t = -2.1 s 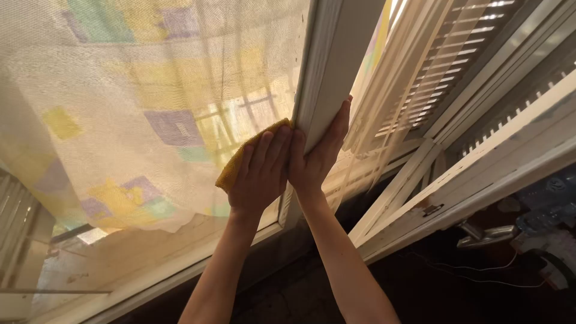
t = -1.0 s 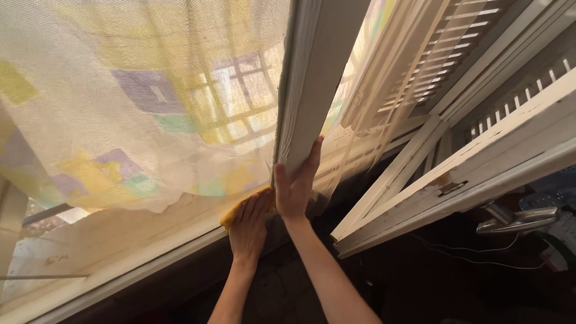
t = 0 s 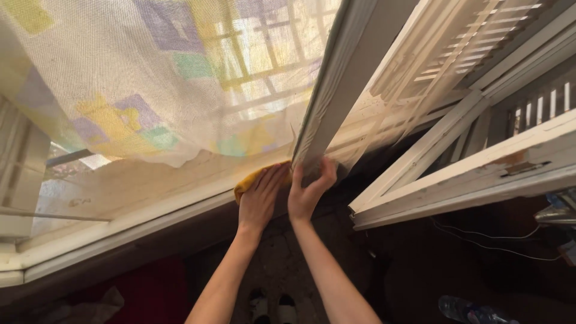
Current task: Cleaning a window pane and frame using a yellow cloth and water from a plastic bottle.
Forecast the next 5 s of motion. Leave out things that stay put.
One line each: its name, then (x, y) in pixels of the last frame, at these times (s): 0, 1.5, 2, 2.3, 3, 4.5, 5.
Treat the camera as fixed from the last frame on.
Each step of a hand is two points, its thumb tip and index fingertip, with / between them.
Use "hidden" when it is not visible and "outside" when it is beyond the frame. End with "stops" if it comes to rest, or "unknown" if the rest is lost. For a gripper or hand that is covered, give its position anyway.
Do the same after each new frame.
yellow cloth: (256, 180) (232, 199) (199, 207) (235, 189) (178, 219) (73, 255) (68, 225)
left hand: (273, 193)/(282, 167) (202, 227)/(206, 216) (144, 243)/(151, 238) (123, 241)/(145, 255) (121, 244)/(136, 256) (60, 273)/(70, 277) (50, 277)/(72, 282)
right hand: (298, 167)/(325, 159) (218, 211)/(240, 190) (186, 209)/(226, 197) (214, 182)/(255, 174) (165, 220)/(208, 206) (68, 272)/(25, 269) (61, 254)/(25, 250)

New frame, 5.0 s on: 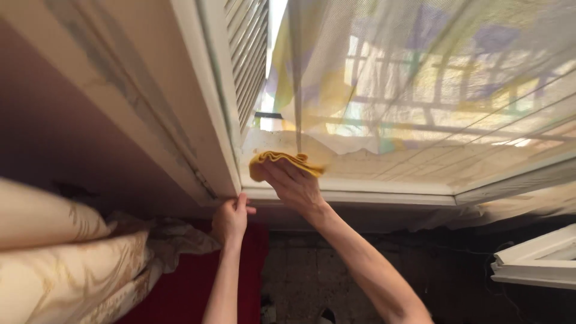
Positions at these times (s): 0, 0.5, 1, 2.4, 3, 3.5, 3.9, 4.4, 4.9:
yellow cloth: (284, 163) (345, 149) (345, 148) (296, 125) (334, 164) (346, 139) (294, 183) (407, 165) (362, 157)
left hand: (244, 193)/(247, 203) (254, 190)/(245, 197) (278, 136)/(274, 149) (284, 190)/(266, 181) (281, 188)/(258, 171) (276, 194)/(256, 180) (281, 190)/(263, 177) (293, 196)/(280, 191) (293, 194)/(280, 191)
right hand: (272, 180)/(258, 169) (316, 164)/(308, 155) (317, 163)/(316, 152) (270, 139)/(262, 117) (325, 177)/(326, 166) (319, 158)/(328, 131) (283, 196)/(272, 182) (384, 177)/(393, 165) (339, 167)/(341, 154)

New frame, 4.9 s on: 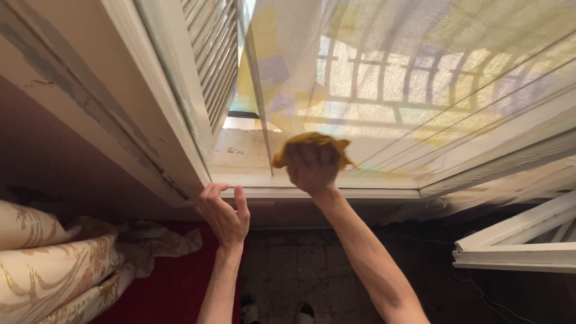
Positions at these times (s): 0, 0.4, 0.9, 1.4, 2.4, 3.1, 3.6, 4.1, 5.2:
yellow cloth: (311, 148) (287, 170) (344, 201) (344, 287) outside outside outside outside outside
left hand: (239, 188)/(225, 185) (222, 198)/(212, 196) (278, 218)/(275, 207) (351, 271)/(351, 251) outside outside outside outside outside
right hand: (289, 158)/(290, 145) (283, 181)/(261, 173) (354, 215)/(351, 195) (374, 286)/(350, 266) outside outside outside outside outside

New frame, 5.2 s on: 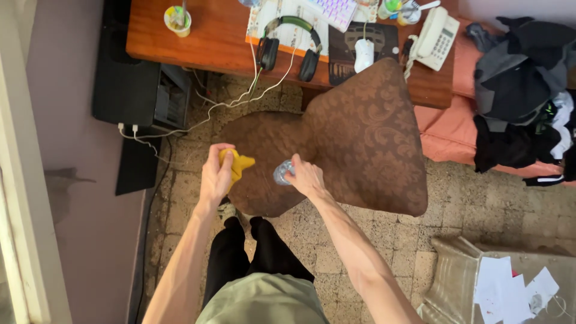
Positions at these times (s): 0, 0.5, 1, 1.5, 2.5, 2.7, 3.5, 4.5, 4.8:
yellow cloth: (236, 165) (221, 176) (187, 226) outside outside outside outside outside outside
clear plastic water bottle with blue and red label: (285, 173) (276, 168) (237, 190) (140, 275) outside outside outside outside outside
left hand: (229, 152)/(230, 147) (270, 176)/(266, 161) (247, 195)/(226, 167) (6, 284)/outside outside outside outside outside outside
right hand: (288, 173)/(296, 163) (268, 178)/(275, 143) (235, 227)/(237, 130) (141, 287)/(118, 210) outside outside outside outside outside

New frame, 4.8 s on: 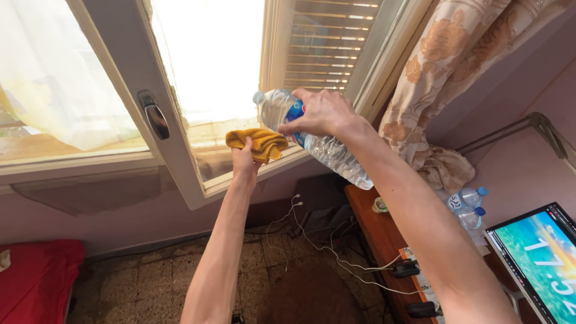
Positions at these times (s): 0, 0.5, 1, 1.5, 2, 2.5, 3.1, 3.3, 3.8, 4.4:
yellow cloth: (257, 143) (253, 145) (251, 146) (256, 144) (256, 151) (287, 131) (333, 109) (339, 102) (342, 102) (336, 103)
clear plastic water bottle with blue and red label: (315, 138) (333, 134) (340, 142) (347, 145) (366, 145) (391, 143) (429, 137) (426, 128) (419, 120) (415, 120)
left hand: (248, 137)/(247, 132) (243, 140)/(244, 137) (245, 143)/(238, 137) (252, 141)/(255, 136) (252, 149)/(255, 142) (286, 130)/(287, 124) (331, 107)/(324, 101) (340, 102)/(336, 95) (344, 104)/(340, 93) (340, 103)/(335, 95)
right hand: (280, 133)/(296, 100) (291, 134)/(301, 96) (296, 144)/(306, 103) (303, 150)/(314, 108) (321, 144)/(335, 107) (348, 136)/(370, 104) (384, 122)/(410, 94) (381, 113)/(409, 86) (379, 112)/(402, 84) (373, 113)/(394, 82)

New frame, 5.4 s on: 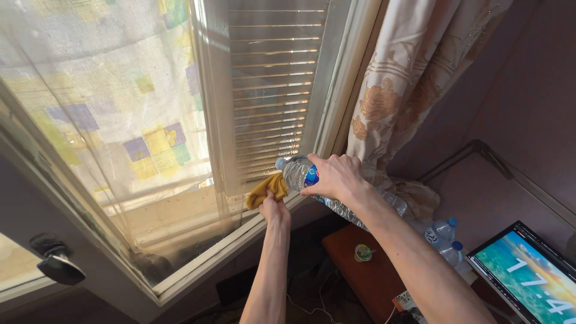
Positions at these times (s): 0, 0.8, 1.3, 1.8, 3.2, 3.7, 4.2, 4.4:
yellow cloth: (267, 190) (249, 193) (231, 142) (184, 74) outside outside outside outside
clear plastic water bottle with blue and red label: (340, 191) (332, 200) (360, 156) (351, 79) outside outside outside outside
left hand: (266, 189)/(265, 184) (253, 189)/(255, 181) (234, 137)/(226, 134) (179, 70)/(169, 67) outside outside outside outside
right hand: (303, 196)/(312, 158) (290, 214)/(295, 166) (288, 168)/(301, 93) (257, 84)/outside outside outside outside outside

